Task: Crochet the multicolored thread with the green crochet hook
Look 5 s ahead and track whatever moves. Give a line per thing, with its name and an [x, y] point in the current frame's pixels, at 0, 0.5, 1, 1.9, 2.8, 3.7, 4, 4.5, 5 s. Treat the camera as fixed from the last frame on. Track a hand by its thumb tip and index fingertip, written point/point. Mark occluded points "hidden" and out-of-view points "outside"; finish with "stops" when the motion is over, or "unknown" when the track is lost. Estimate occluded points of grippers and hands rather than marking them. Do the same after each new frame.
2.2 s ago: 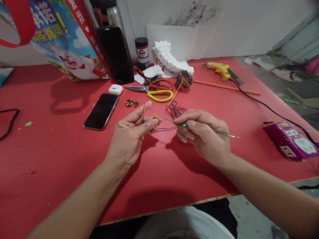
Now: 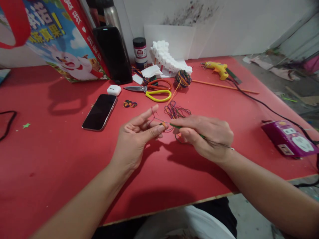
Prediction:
green crochet hook: [192, 131] [190, 127] [191, 132] [177, 144] [187, 139] [191, 123] [189, 124] [179, 119] [179, 120]
multicolored thread with small crocheted piece: [164, 125] [167, 133] [166, 130] [160, 122] [159, 122] [165, 132] [165, 132] [161, 123] [160, 122]
left hand: [170, 126]/[160, 106] [173, 133]/[166, 110] [169, 130]/[162, 109] [168, 125]/[156, 102] [166, 123]/[153, 101] [170, 133]/[166, 111] [170, 131]/[165, 111] [166, 124]/[157, 105] [164, 122]/[154, 102]
right hand: [177, 131]/[167, 128] [189, 114]/[180, 128] [184, 126]/[181, 142] [165, 138]/[160, 128] [170, 133]/[161, 126] [185, 119]/[180, 124] [186, 119]/[179, 125] [184, 113]/[173, 114] [183, 112]/[173, 115]

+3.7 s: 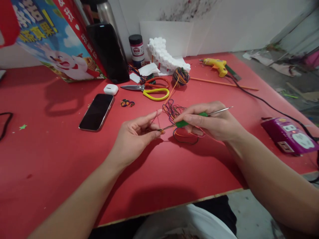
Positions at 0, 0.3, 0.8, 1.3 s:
green crochet hook: [187, 121] [186, 124] [175, 118] [176, 119]
multicolored thread with small crocheted piece: [162, 131] [162, 132] [157, 122] [156, 122]
left hand: [167, 132]/[163, 110] [167, 131]/[162, 110] [162, 123]/[153, 104] [160, 122]/[150, 101]
right hand: [181, 118]/[177, 124] [182, 118]/[176, 124] [179, 111]/[169, 113] [178, 111]/[169, 115]

